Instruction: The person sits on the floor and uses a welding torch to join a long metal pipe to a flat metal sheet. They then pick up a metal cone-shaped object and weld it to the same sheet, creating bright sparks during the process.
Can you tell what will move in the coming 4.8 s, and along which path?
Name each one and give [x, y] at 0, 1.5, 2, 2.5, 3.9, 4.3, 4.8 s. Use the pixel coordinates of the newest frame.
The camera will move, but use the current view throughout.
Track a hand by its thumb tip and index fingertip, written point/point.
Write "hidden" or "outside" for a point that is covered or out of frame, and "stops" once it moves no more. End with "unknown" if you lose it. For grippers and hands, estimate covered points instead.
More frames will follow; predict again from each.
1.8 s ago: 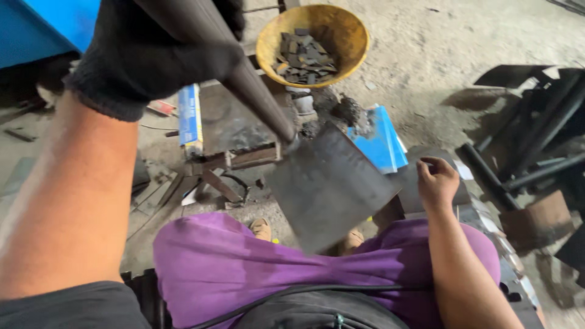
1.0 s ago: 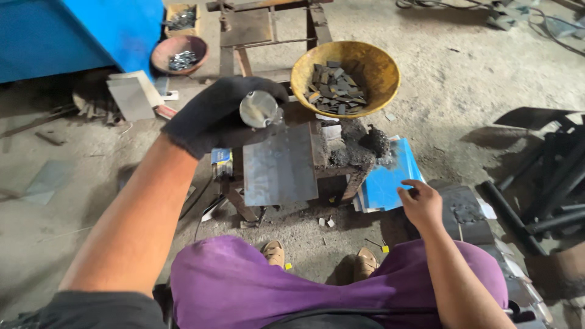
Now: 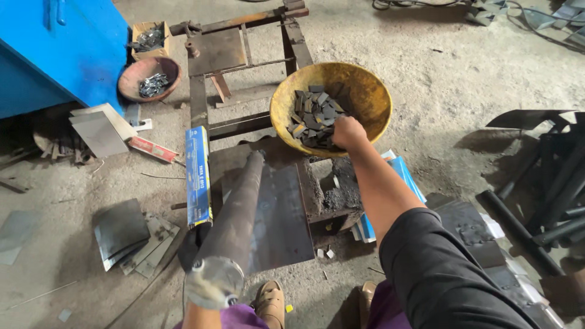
welding electrode holder with rod: hidden [553, 323] [553, 308] [534, 266] [355, 240] [342, 248] [330, 257]
small flat metal tab: hidden [302, 240] [306, 232] [278, 203] hidden hidden [262, 162]
left hand: [215, 229]/[209, 223] [305, 247]/[308, 247] [309, 239]/[309, 236] [280, 212]/[279, 214] [269, 176]/[264, 169] [271, 173]/[268, 166] [274, 172]/[270, 170]
right hand: [338, 131]/[338, 128] [512, 277]/[541, 268] [563, 272]/[537, 265] [522, 174]/[497, 177] [364, 200]/[369, 202] [366, 202]/[370, 204] [366, 205]/[365, 205]

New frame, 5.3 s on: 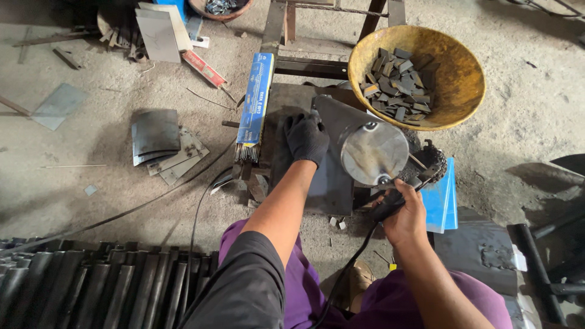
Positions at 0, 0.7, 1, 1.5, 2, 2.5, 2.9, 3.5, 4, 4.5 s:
welding electrode holder with rod: [399, 196] [395, 191] [380, 192] [382, 193] [384, 193] [382, 176] [376, 180] [376, 180] [384, 180] [384, 191]
left hand: [320, 124]/[318, 119] [314, 129]/[311, 122] [310, 118]/[306, 114] [317, 117]/[311, 112] [317, 117]/[311, 111] [319, 117]/[312, 114] [318, 116]/[313, 114] [313, 120]/[309, 119] [315, 118]/[307, 115] [314, 118]/[310, 110]
right hand: [400, 183]/[401, 184] [390, 179]/[396, 182] [375, 181]/[386, 181] [374, 182]/[386, 180] [378, 182]/[389, 181] [359, 179]/[384, 175] [352, 184]/[381, 175] [352, 184]/[379, 175] [366, 177]/[389, 174] [387, 174]/[387, 178]

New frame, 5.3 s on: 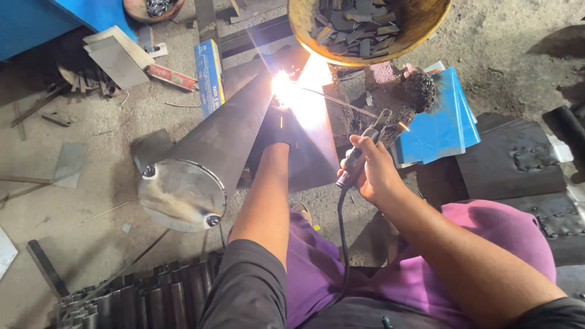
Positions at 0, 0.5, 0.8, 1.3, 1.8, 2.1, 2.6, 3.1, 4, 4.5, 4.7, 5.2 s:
metal pipe with attached flat sheet: [230, 130] [230, 130] [230, 130] [230, 130] [230, 130] [235, 119] [225, 183] [262, 222] [236, 169] [245, 173] [238, 163] [234, 162]
welding electrode holder with rod: [361, 154] [362, 153] [371, 151] [380, 146] [388, 142] [386, 138] [361, 123] [351, 127] stops
left hand: [279, 99]/[273, 100] [279, 98]/[274, 98] [279, 95]/[275, 92] [270, 99]/[255, 88] [271, 100]/[245, 88] [259, 97]/[240, 74] [265, 111]/[257, 98] [262, 116]/[249, 97] [259, 108]/[250, 99] [262, 108]/[251, 96] stops
right hand: [356, 137]/[358, 142] [356, 137]/[358, 141] [367, 132]/[370, 139] [379, 125]/[383, 128] [383, 128]/[383, 131] [370, 133]/[389, 119] [338, 147]/[366, 102] [328, 152]/[354, 107] [331, 147]/[347, 112] [330, 148]/[349, 110] [332, 149]/[350, 111] [334, 150]/[346, 116]

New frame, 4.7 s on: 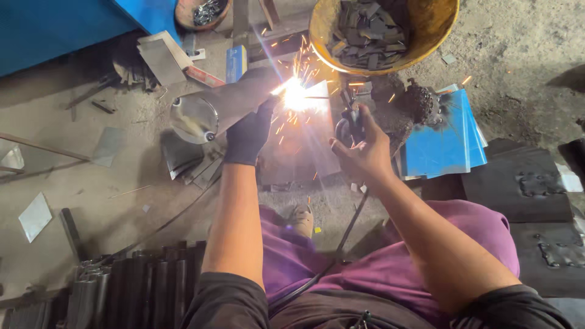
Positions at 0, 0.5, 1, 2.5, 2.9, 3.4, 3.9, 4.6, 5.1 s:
metal pipe with attached flat sheet: [240, 98] [238, 99] [236, 100] [235, 102] [235, 102] [240, 101] [279, 106] [303, 64] [303, 64]
welding electrode holder with rod: [352, 121] [352, 121] [352, 122] [350, 123] [350, 123] [353, 123] [379, 116] [298, 166] [281, 152]
left hand: [276, 100]/[268, 91] [275, 99]/[266, 89] [274, 100]/[268, 85] [278, 100]/[269, 88] [279, 101]/[272, 87] [278, 102]/[268, 86] [264, 130]/[254, 121] [245, 140]/[254, 145] [223, 140]/[233, 145]
right hand: [332, 141]/[351, 110] [333, 141]/[347, 113] [335, 142]/[346, 116] [334, 143]/[344, 121] [335, 144]/[351, 110] [337, 141]/[356, 106] [367, 116]/[381, 93] [304, 179]/[294, 156] [285, 164]/[279, 140]

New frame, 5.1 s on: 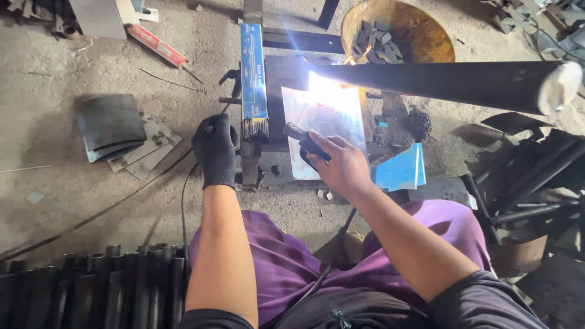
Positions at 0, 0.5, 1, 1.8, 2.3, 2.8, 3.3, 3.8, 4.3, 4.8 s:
left hand: [224, 115]/[232, 124] [218, 114]/[224, 120] [217, 114]/[223, 120] [269, 146]/[265, 154] [273, 153]/[267, 162] [272, 157]/[267, 167] [274, 158]/[269, 168] [275, 156]/[267, 167] [265, 134]/[260, 138] [274, 154]/[268, 158]

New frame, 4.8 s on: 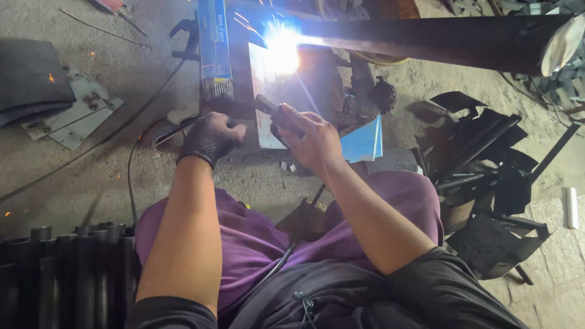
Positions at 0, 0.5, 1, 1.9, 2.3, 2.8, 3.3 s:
left hand: [242, 129]/[233, 133] [243, 131]/[232, 131] [240, 132]/[234, 137] [236, 132]/[234, 134] [183, 91]/[188, 91] [168, 98]/[166, 93] [171, 98]/[170, 98]

